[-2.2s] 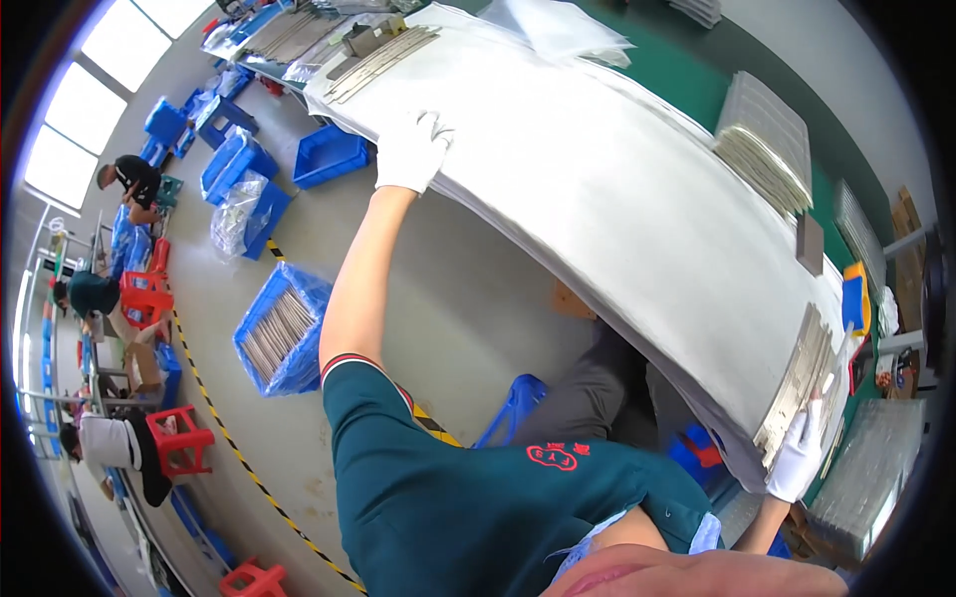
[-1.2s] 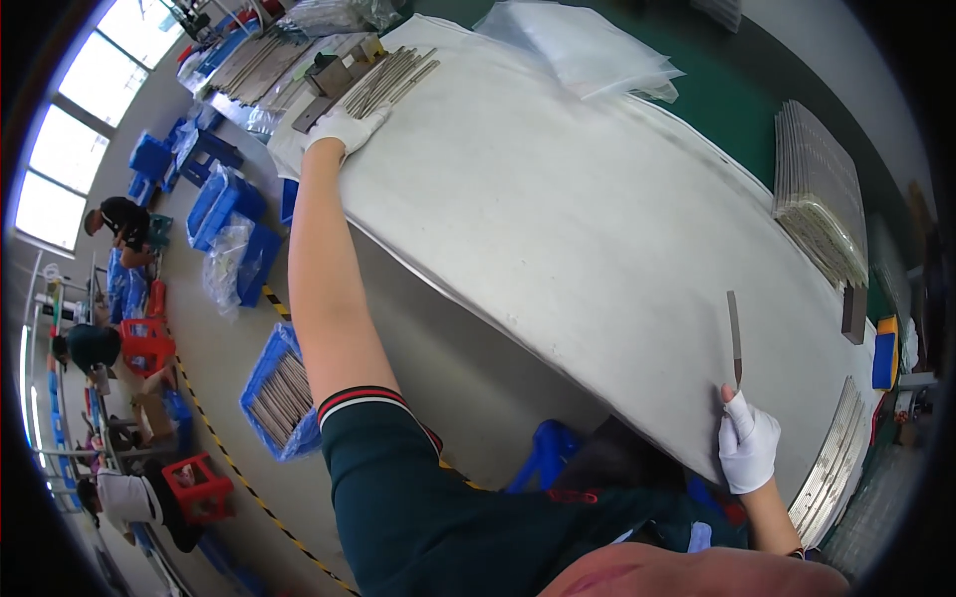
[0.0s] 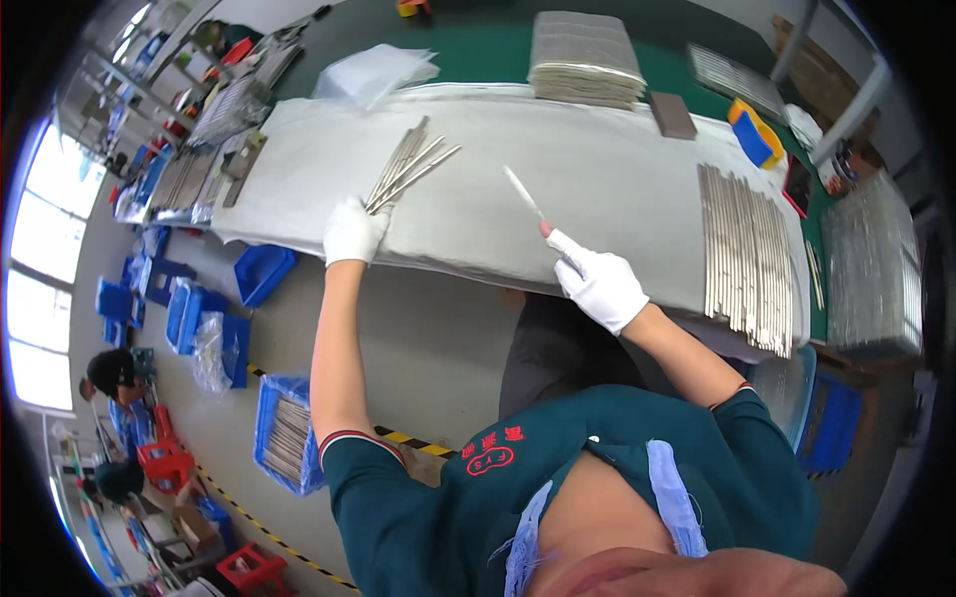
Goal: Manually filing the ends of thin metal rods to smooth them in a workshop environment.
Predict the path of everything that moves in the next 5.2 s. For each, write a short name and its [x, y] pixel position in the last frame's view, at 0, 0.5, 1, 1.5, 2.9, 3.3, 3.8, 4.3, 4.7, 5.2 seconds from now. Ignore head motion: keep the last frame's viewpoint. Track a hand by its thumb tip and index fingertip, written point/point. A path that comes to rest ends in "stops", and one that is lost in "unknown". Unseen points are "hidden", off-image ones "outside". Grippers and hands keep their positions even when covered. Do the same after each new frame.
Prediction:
flat metal hand file: [532, 204] [613, 264] [621, 271] [642, 271] [623, 290] [623, 271] [644, 273] [648, 277] [618, 278] [628, 292]
small bunch of thin metal rods: [397, 176] [385, 192] [401, 193] stops
thin metal rod: hidden hidden [427, 189] [543, 261] [540, 326] [539, 327] [544, 325] [547, 325] [548, 328] [552, 331]
left hand: [390, 203]/[361, 213] [406, 196]/[365, 180] [428, 185]/[426, 175] [550, 252]/[546, 241] [575, 312]/[579, 300] [572, 314]/[579, 297] [573, 313]/[580, 297] [585, 308]/[588, 301] stops
right hand: [562, 264]/[544, 229] [637, 330]/[620, 291] [628, 330]/[629, 293] [647, 333]/[650, 290] [656, 346]/[635, 313] [649, 337]/[636, 301] [659, 338]/[644, 309] [662, 343]/[648, 310] [645, 335]/[631, 299] [653, 346]/[638, 310]

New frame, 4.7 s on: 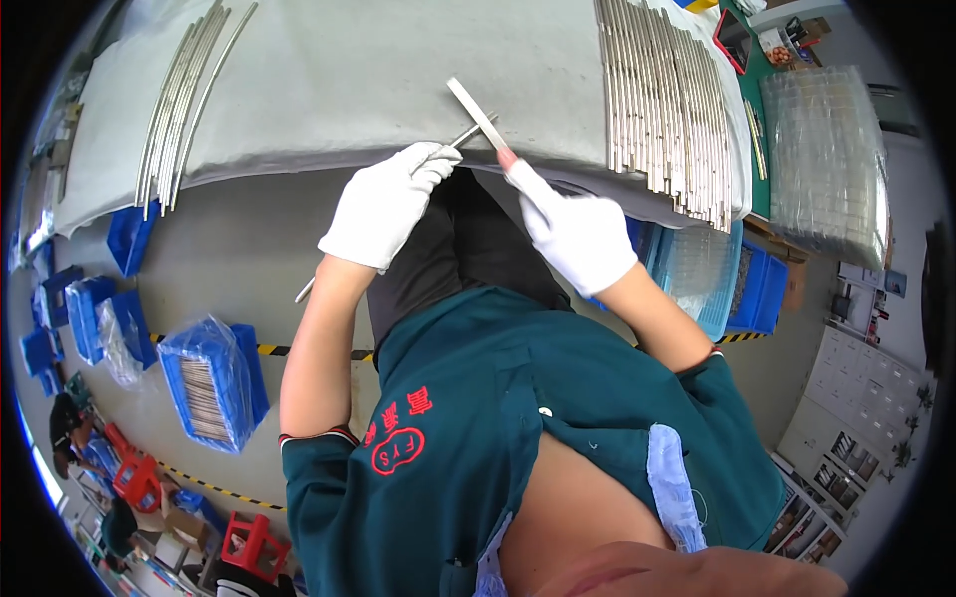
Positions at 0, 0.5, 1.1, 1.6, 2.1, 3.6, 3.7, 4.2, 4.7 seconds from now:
flat metal hand file: [485, 125] [502, 142] [525, 118] [517, 146] [506, 136] [489, 102] [499, 127] [530, 107] [835, 157]
thin metal rod: [394, 204] [401, 207] [414, 204] [430, 210] [417, 209] [465, 225] [464, 226] [487, 233] [667, 131]
left hand: [441, 170]/[446, 161] [443, 173]/[449, 158] [455, 173]/[467, 172] [463, 159]/[483, 163] [461, 160]/[475, 162] [482, 165]/[494, 162] [481, 165]/[493, 162] [529, 205]/[534, 198] [271, 74]/[233, 70]
right hand: [532, 198]/[505, 152] [546, 211]/[517, 166] [552, 196]/[542, 145] [565, 213]/[541, 172] [560, 204]/[528, 161] [524, 189]/[507, 131] [533, 202]/[513, 146] [542, 179]/[525, 161] [812, 196]/[778, 170]

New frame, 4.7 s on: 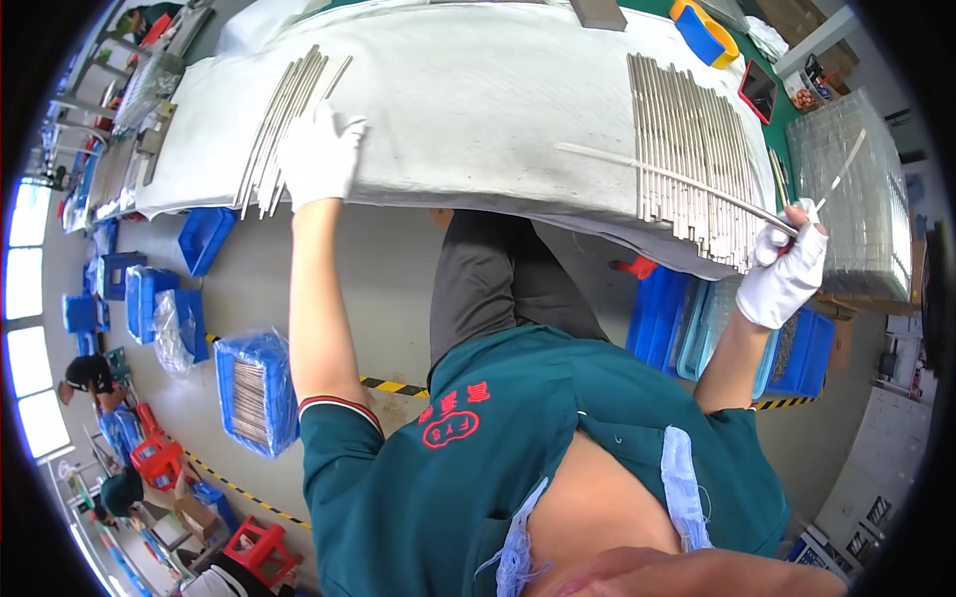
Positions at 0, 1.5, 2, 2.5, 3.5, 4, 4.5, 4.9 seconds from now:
flat metal hand file: [836, 179] [578, 186] [539, 182] [557, 211] [559, 203] [545, 171] [560, 206] [569, 189]
thin metal rod: [308, 125] [458, 240] [455, 236] [455, 243] [474, 236] [472, 232] [471, 236] [476, 240]
left hand: [363, 120]/[330, 111] [491, 224]/[492, 207] [485, 230]/[492, 206] [487, 232]/[493, 207] [504, 224]/[509, 209] [504, 222]/[512, 217] [505, 222]/[512, 214] [506, 230]/[514, 215]
right hand: [819, 222]/[787, 204] [602, 252]/[588, 203] [584, 248]/[559, 206] [595, 261]/[573, 225] [594, 261]/[571, 218] [582, 246]/[563, 206] [590, 260]/[566, 219] [595, 262]/[581, 221]

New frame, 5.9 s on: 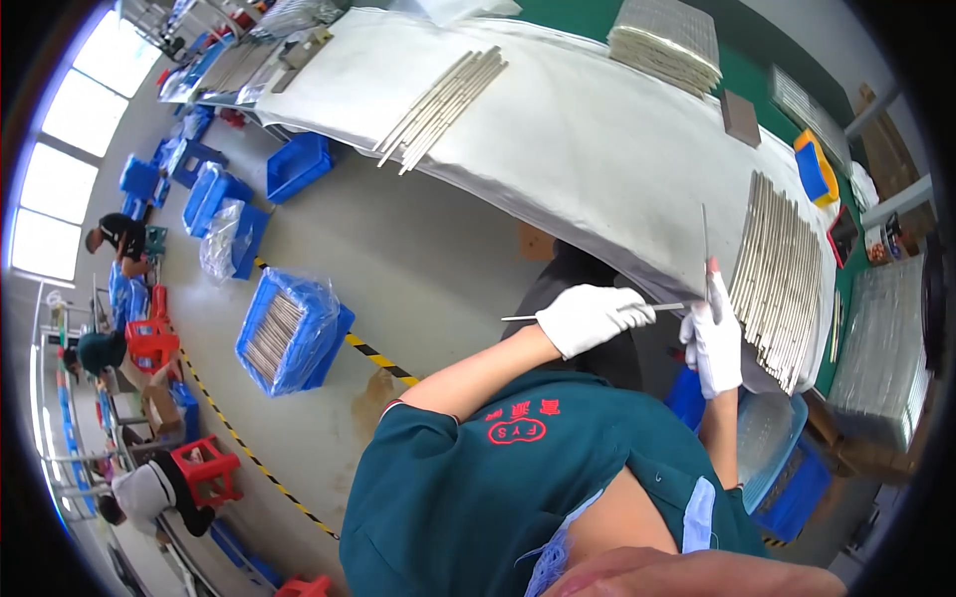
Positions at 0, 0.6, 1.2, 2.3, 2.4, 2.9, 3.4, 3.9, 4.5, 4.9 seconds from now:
flat metal hand file: [707, 251] [844, 279] hidden [698, 264] [702, 264] [680, 264] [650, 265] [651, 233] [653, 252] [643, 254]
thin metal rod: [605, 312] [808, 282] hidden hidden hidden hidden hidden hidden hidden hidden
thin metal rod: hidden hidden [491, 120] [565, 268] [565, 269] [563, 270] [558, 268] [554, 265] [556, 265] [566, 264]
left hand: [641, 320]/[639, 315] [487, 118]/[465, 101] [507, 99]/[501, 107] [604, 259]/[603, 264] [605, 257]/[603, 264] [614, 258]/[613, 264] [615, 257]/[610, 259] [615, 263]/[612, 254] [615, 262]/[612, 255] [610, 259]/[613, 262]
right hand: [693, 299]/[701, 268] [807, 307]/[812, 288] [772, 311]/[777, 292] [688, 333]/[694, 306] [692, 336]/[697, 316] [684, 327]/[689, 287] [667, 328]/[661, 286] [659, 305]/[655, 261] [661, 328]/[659, 298] [650, 318]/[647, 276]

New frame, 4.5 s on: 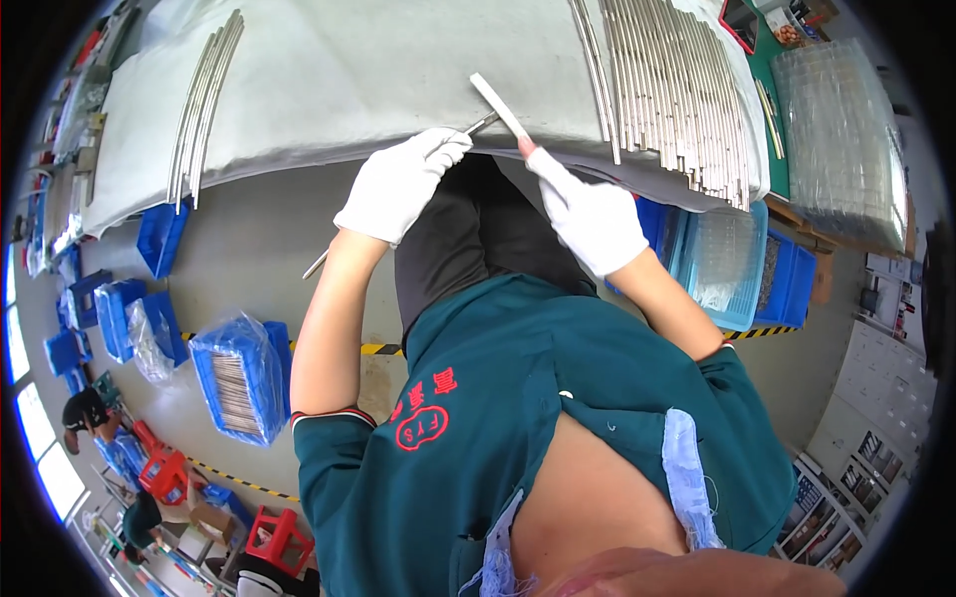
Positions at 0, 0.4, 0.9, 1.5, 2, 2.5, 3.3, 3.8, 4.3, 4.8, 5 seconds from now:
flat metal hand file: [506, 116] [492, 126] [492, 111] [501, 102] [497, 123] [509, 126] [504, 112] [683, 103] [666, 115] [570, 100] [524, 104]
thin metal rod: [399, 191] [407, 185] [406, 185] [410, 185] [470, 223] [477, 231] [477, 220] [516, 146] [548, 53] hidden hidden
left hand: [462, 152]/[458, 144] [454, 153]/[463, 151] [456, 150]/[466, 151] [459, 150]/[472, 151] [485, 158]/[498, 153] [495, 168]/[506, 160] [491, 163]/[502, 150] [562, 162]/[610, 144] [548, 58]/[543, 27] [367, 29]/outside [241, 94]/[223, 91]
right hand: [558, 195]/[539, 164] [538, 192]/[508, 150] [537, 184]/[508, 142] [547, 184]/[527, 149] [536, 203]/[513, 146] [544, 203]/[526, 145] [533, 200]/[521, 141] [634, 185]/[667, 127] [626, 192]/[657, 138] [566, 193]/[577, 124] [530, 186]/[526, 127]

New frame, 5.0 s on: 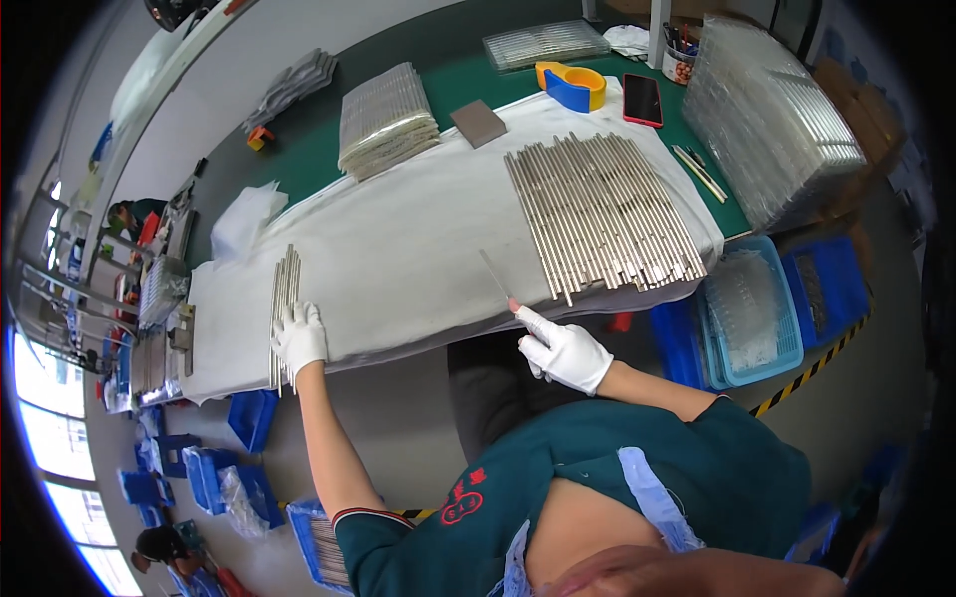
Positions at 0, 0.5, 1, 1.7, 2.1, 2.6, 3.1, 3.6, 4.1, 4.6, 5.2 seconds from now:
flat metal hand file: [500, 285] [500, 294] [505, 289] [518, 290] [512, 310] [509, 311] [510, 303] [511, 287] [512, 312] [494, 285] [512, 281]
thin metal rod: hidden [311, 316] [319, 305] [442, 363] [445, 364] [450, 367] [450, 368] [453, 367] [453, 367] [451, 368] [488, 366]
left hand: [312, 307]/[297, 304] [315, 286]/[315, 295] [319, 284]/[317, 285] [467, 334]/[467, 327] [475, 329]/[473, 324] [478, 337]/[478, 325] [481, 338]/[479, 326] [482, 335]/[480, 324] [480, 335]/[486, 324] [481, 334]/[486, 321] [497, 328]/[508, 323]
right hand: [523, 342]/[509, 300] [531, 342]/[512, 307] [538, 338]/[519, 304] [554, 346]/[529, 322] [558, 351]/[528, 322] [560, 346]/[525, 326] [558, 341]/[524, 320] [558, 334]/[528, 311] [571, 349]/[529, 330] [546, 334]/[508, 312] [554, 343]/[540, 328]

